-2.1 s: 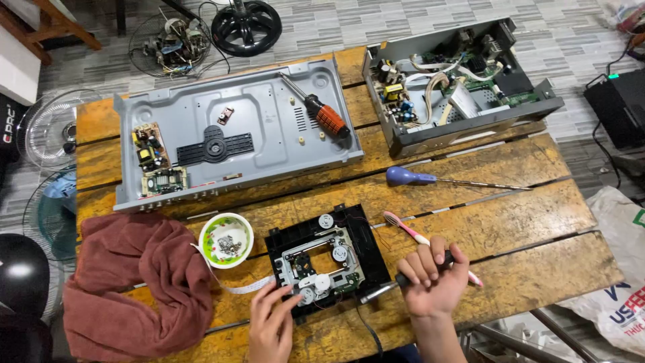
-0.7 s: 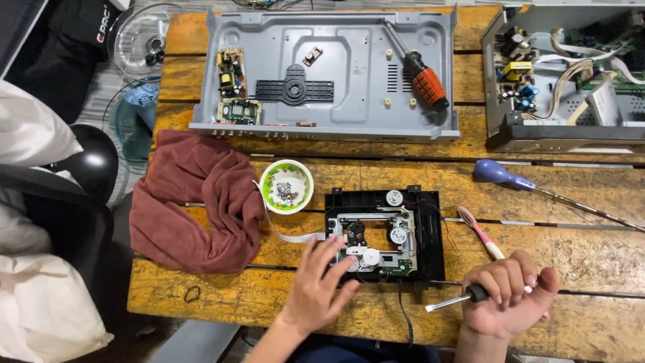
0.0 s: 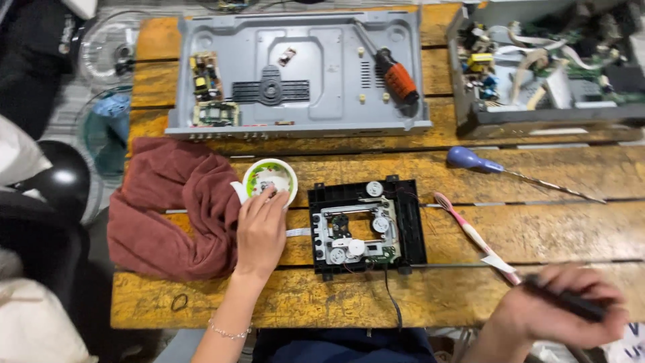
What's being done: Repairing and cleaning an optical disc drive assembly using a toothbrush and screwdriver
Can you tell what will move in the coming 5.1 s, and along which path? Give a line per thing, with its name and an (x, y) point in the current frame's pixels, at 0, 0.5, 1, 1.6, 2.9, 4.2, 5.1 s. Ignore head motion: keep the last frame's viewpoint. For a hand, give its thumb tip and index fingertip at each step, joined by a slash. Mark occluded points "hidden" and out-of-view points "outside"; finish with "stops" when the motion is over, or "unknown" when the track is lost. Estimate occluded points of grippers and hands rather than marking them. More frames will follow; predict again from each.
black-handled flat screwdriver: (549, 292) (532, 233) (502, 226) stops
pink and white toothbrush: (477, 239) (477, 239) (472, 233) (395, 219) (421, 205) (401, 204) (366, 249)
left hand: (279, 208)/(286, 195) (298, 215)/(301, 196) (298, 223)/(304, 210) (329, 249)/(320, 228) (347, 279)/(336, 254) (343, 279)/(336, 249) (324, 274)/(312, 262)
right hand: (621, 317)/(590, 297) (551, 245)/(549, 250) (485, 250)/(492, 240) (432, 225)/(403, 211) (452, 213)/(433, 204) (429, 217)/(411, 199) (418, 284)/(378, 246)

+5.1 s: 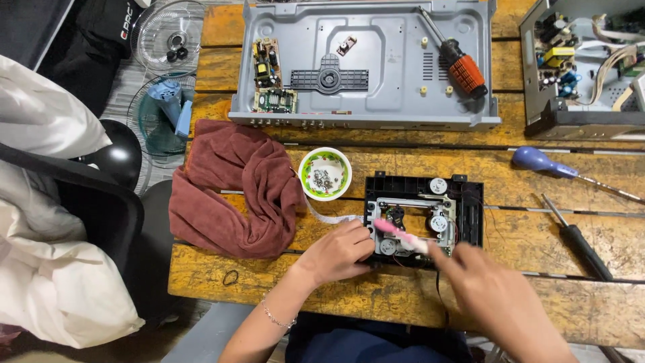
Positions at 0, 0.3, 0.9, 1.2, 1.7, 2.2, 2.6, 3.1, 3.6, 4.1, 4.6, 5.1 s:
pink and white toothbrush: (421, 246) (416, 261) (467, 266) (463, 263) (483, 253) (482, 258) (486, 277) (483, 268) (486, 276) (491, 221) (503, 232) (500, 230)
left hand: (372, 266)/(363, 254) (374, 266)/(362, 254) (377, 219)/(404, 213) (377, 216)/(399, 218) (374, 215)/(394, 220) (384, 220)/(403, 221) (381, 225)/(403, 220) (384, 232)/(403, 224) (386, 232)/(405, 224) (433, 206)/(446, 194) (423, 209)/(430, 212) (424, 205)/(422, 207)
right hand: (474, 287)/(433, 244) (463, 310)/(429, 262) (489, 294)/(476, 264) (482, 287)/(472, 260) (498, 280)/(495, 257) (495, 297)/(491, 263) (500, 323)/(497, 283) (498, 317)/(492, 273) (506, 322)/(496, 276) (497, 256)/(500, 224) (511, 269)/(515, 237) (512, 265)/(508, 230)

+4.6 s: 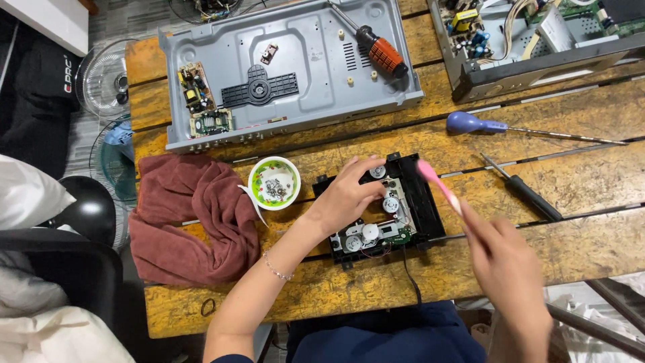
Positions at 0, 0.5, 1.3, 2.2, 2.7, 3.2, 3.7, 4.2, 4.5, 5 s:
pink and white toothbrush: (453, 201) (449, 199) (476, 234) (463, 241) (461, 249) (485, 262) (475, 264) (458, 238) (463, 241) (486, 237)
left hand: (376, 196)/(381, 197) (375, 192)/(373, 194) (381, 195)/(373, 193) (382, 194)/(374, 193) (380, 196)/(371, 194) (379, 195)/(370, 193) (381, 195)/(372, 193) (388, 276)/(382, 226) (377, 264)/(382, 228) (367, 278)/(379, 229)
right hand: (467, 234)/(463, 202) (466, 230)/(457, 197) (508, 277)/(487, 235) (497, 279)/(471, 242) (488, 292)/(468, 247) (517, 311)/(494, 263) (506, 305)/(484, 267) (468, 278)/(463, 239) (478, 282)/(474, 241) (490, 267)/(496, 231)

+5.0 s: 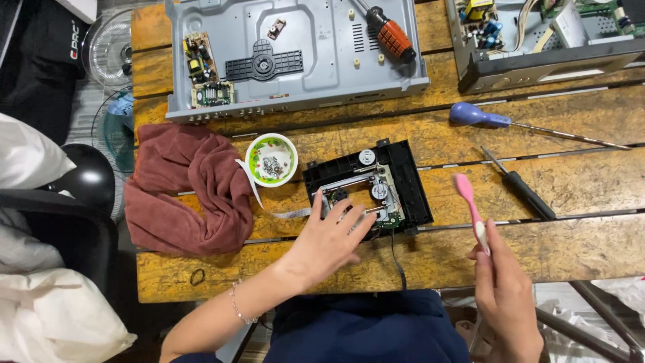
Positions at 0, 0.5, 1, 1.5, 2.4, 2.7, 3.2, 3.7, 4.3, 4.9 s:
pink and white toothbrush: (480, 229) (489, 252) (488, 229) (432, 219) (420, 173) (383, 182) (367, 189) (395, 168) (399, 175) (416, 175)
black optical disc drive assembly: (369, 192) (383, 212) (404, 176) (392, 169) (387, 175) (387, 173) (387, 173) stops
left hand: (358, 261)/(374, 213) (364, 260)/(364, 240) (375, 149)/(383, 155) (369, 149)/(355, 133) (369, 245)/(345, 169) (366, 248)/(325, 161) (362, 244)/(314, 158) (362, 243)/(316, 157) (362, 245)/(322, 160) (360, 245)/(344, 168)
right hand: (481, 259)/(490, 224) (468, 266)/(483, 238) (458, 241)/(460, 219) (440, 245)/(437, 214) (437, 204)/(427, 170) (402, 218)/(392, 178) (389, 226)/(378, 185) (406, 204)/(406, 168) (417, 204)/(405, 176) (425, 208)/(424, 176)

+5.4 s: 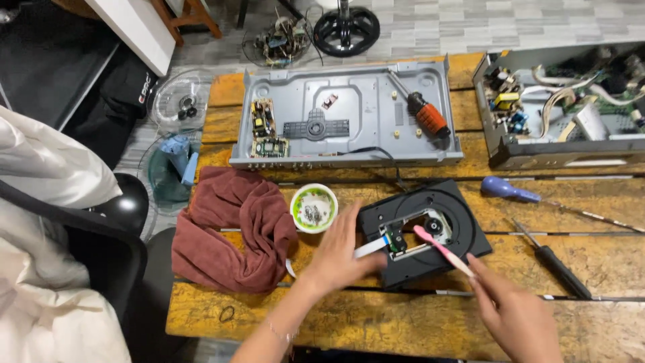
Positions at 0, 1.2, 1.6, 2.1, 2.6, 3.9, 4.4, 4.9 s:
pink and white toothbrush: (456, 261) (498, 247) (490, 250) stops
left hand: (388, 259)/(360, 199) (381, 230)/(371, 207) (383, 232)/(374, 207) (386, 235)/(373, 199) (407, 276)/(346, 208) (375, 274)/(352, 207) (370, 266)/(353, 208) (372, 264)/(356, 210)
right hand: (472, 288)/(469, 257) (497, 272)/(500, 254) (495, 270)/(505, 255) (401, 228)/(391, 212) (384, 227)/(384, 207) (361, 231)/(367, 205) (407, 290)/(407, 255) (404, 298)/(408, 260)

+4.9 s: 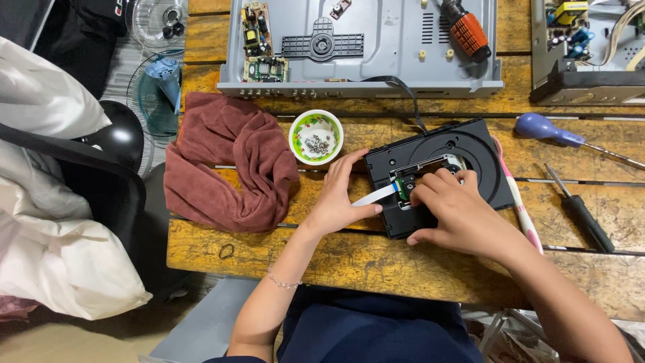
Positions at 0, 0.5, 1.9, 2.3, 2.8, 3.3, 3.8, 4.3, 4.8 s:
pink and white toothbrush: (517, 198) (517, 198) (517, 198) (517, 198) (517, 198) (556, 208) (517, 251) (489, 255) (473, 257)
left hand: (381, 211)/(366, 151) (374, 197)/(366, 155) (398, 249)/(402, 154) (395, 248)/(398, 160) (395, 249)/(399, 161) (408, 221)/(393, 171) (382, 182)/(381, 153) (388, 186)/(384, 155) (389, 186)/(387, 154)
right hand: (413, 246)/(422, 208) (401, 242)/(413, 211) (395, 216)/(416, 211) (409, 202)/(418, 203) (498, 180)/(501, 180) (555, 243)/(567, 234) (557, 274)/(547, 250) (526, 299)/(509, 267) (506, 300)/(491, 265)

